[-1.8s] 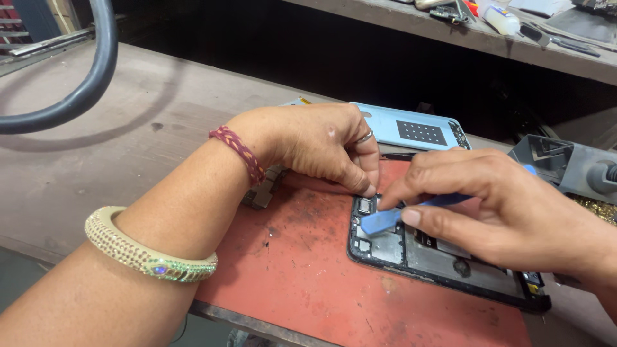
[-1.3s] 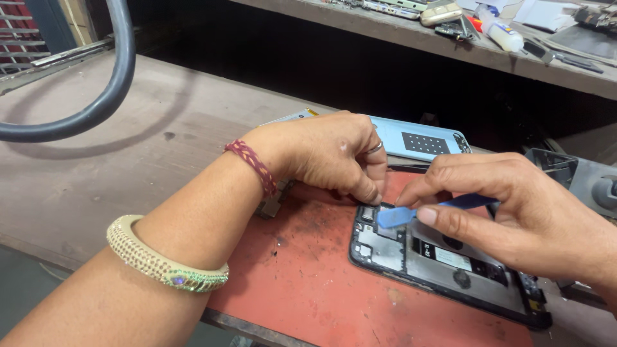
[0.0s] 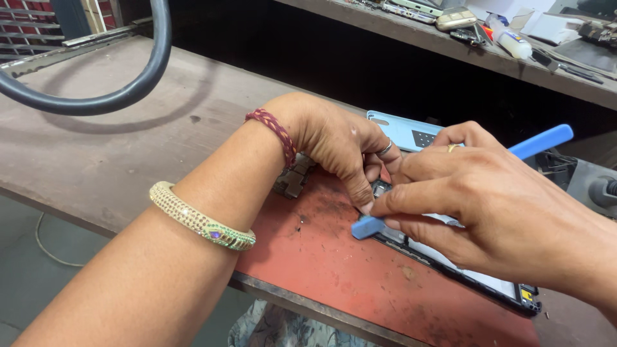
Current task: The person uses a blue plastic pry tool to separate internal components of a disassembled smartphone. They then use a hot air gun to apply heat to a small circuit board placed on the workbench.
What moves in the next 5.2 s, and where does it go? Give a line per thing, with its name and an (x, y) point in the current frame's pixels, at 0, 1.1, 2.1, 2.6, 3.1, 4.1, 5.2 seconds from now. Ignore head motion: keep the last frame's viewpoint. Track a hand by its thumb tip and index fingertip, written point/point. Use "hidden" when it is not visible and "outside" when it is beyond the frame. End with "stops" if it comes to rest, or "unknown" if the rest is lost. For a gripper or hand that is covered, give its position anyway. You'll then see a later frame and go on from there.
blue plastic brush tool: (463, 179) (504, 214) (535, 203) (514, 192) (513, 193) (500, 181) (514, 202)
black opened smartphone frame: (445, 246) (444, 246) (442, 237) (461, 232) (462, 235) (457, 234) (455, 238)
left hand: (364, 218)/(386, 195) (362, 213)/(397, 193) (368, 243)/(420, 202) (391, 221)/(423, 184) (392, 216)/(420, 187) (390, 223)/(417, 188) (388, 228)/(418, 190)
right hand: (408, 232)/(383, 214) (449, 250)/(423, 240) (478, 232)/(460, 227) (480, 227)/(458, 218) (467, 229)/(448, 223) (456, 226)/(440, 219) (453, 235)/(431, 225)

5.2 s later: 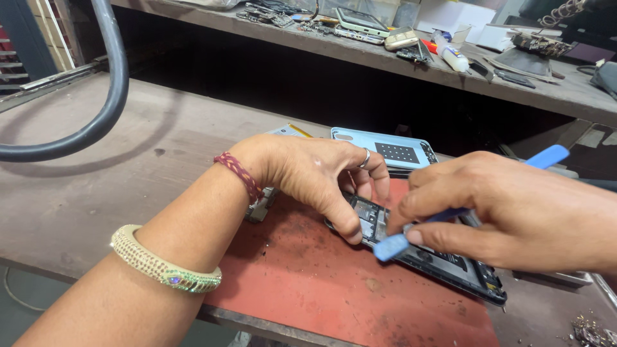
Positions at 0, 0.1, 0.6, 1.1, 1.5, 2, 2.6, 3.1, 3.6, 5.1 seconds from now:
blue plastic brush tool: (463, 209) (472, 211) (453, 204) (493, 215) (491, 206) (492, 213) (482, 200) (483, 195) (466, 205) (462, 200)
black opened smartphone frame: (416, 248) (418, 246) (413, 244) (411, 245) (419, 228) (408, 220) (405, 223) (402, 228) (402, 221) (400, 223)
left hand: (352, 244)/(381, 203) (353, 242)/(378, 205) (351, 240)/(377, 201) (352, 242)/(379, 205) (360, 214)/(373, 185) (365, 230)/(379, 195) (369, 238)/(382, 200) stops
right hand: (412, 245)/(394, 237) (419, 245)/(398, 238) (411, 236)/(392, 225) (447, 252)/(426, 248) (431, 219)/(420, 213) (436, 262)/(439, 238) (425, 234)/(435, 228) (431, 223)/(431, 220) (426, 231)/(424, 219) (427, 237)/(426, 229)

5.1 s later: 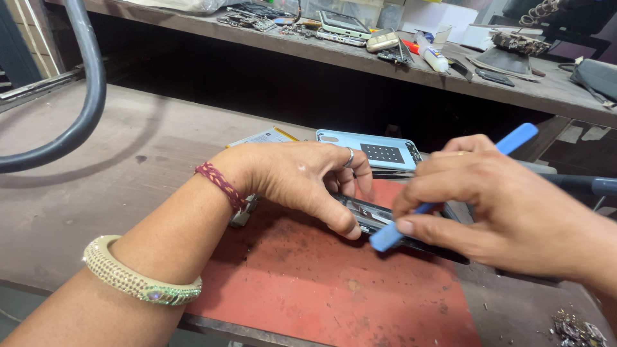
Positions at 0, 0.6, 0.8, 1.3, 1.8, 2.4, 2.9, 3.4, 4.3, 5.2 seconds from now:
blue plastic brush tool: (439, 198) (427, 207) (453, 214) (457, 206) (462, 208) (457, 208) (455, 207) (467, 214) (463, 209) (442, 208)
right hand: (406, 236)/(406, 227) (399, 244)/(399, 238) (423, 249)/(420, 245) (417, 242)/(411, 237) (426, 248)/(426, 243) (406, 243)/(403, 239) (405, 244)/(409, 238) (410, 249)/(407, 243) (408, 244)/(403, 234) (381, 242)/(387, 231)

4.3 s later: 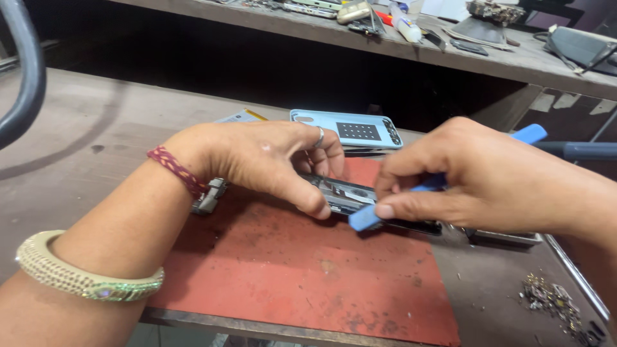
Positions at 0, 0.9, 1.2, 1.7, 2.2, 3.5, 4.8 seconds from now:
blue plastic brush tool: (437, 181) (415, 180) (463, 191) (474, 186) (457, 194) (441, 196) (417, 185)
black opened smartphone frame: (347, 198) (344, 198) (351, 204) (342, 214) (331, 213) (333, 210) (321, 208)
left hand: (322, 219)/(333, 184) (318, 220)/(332, 182) (319, 228)/(333, 187) (304, 242)/(339, 189) (313, 250)/(350, 186) (339, 243)/(353, 195) (321, 240)/(346, 193)
right hand: (382, 220)/(379, 211) (353, 220)/(360, 208) (403, 237)/(398, 234) (412, 227)/(412, 219) (416, 233)/(396, 217) (416, 239)/(404, 227) (401, 225)/(398, 227)

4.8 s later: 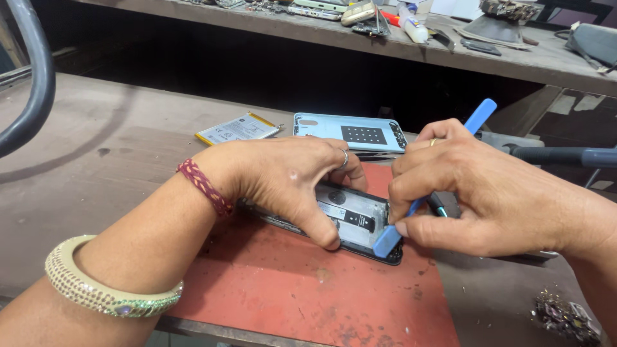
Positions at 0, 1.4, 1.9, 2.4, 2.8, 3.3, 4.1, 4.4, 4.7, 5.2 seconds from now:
blue plastic brush tool: (424, 193) (401, 216) (433, 206) (415, 214) (437, 190) (427, 200) (441, 198) stops
black opened smartphone frame: (326, 214) (323, 217) (322, 219) (320, 218) (320, 216) (319, 215) (313, 209) stops
left hand: (325, 247)/(351, 198) (324, 256)/(353, 198) (322, 257)/(354, 199) (322, 254)/(352, 200) (322, 256)/(356, 198) (323, 257)/(357, 197) (324, 248)/(341, 188) (324, 247)/(340, 188) (326, 249)/(341, 189) (331, 251)/(346, 187)
right hand: (407, 233)/(404, 235) (378, 260)/(377, 257) (421, 254)/(417, 252) (402, 259)/(395, 246) (419, 233)/(417, 226) (403, 240)/(401, 239) (408, 228)/(411, 227) (399, 226)/(401, 225) (400, 227)/(399, 222) (390, 229)/(395, 223)

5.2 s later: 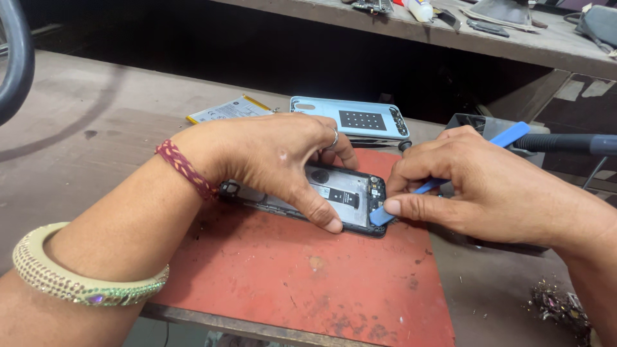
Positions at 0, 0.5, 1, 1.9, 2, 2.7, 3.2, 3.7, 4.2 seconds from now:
blue plastic brush tool: (440, 180) (440, 178) (441, 181) (450, 179) (451, 178) (455, 173) (451, 158) (483, 172) (471, 192)
left hand: (327, 236)/(343, 171) (325, 236)/(341, 173) (328, 237)/(343, 173) (330, 238)/(347, 174) (325, 236)/(340, 174) (325, 235)/(341, 173) (373, 180)/(371, 159) (365, 170)/(363, 160) (346, 179)/(354, 156)
right hand: (388, 214)/(394, 208) (392, 209)/(397, 208) (391, 215)/(397, 210) (387, 213)/(391, 208) (394, 212)/(403, 205) (401, 208)/(410, 196) (398, 181)/(388, 167) (427, 188)/(408, 167) (433, 203)/(418, 185)

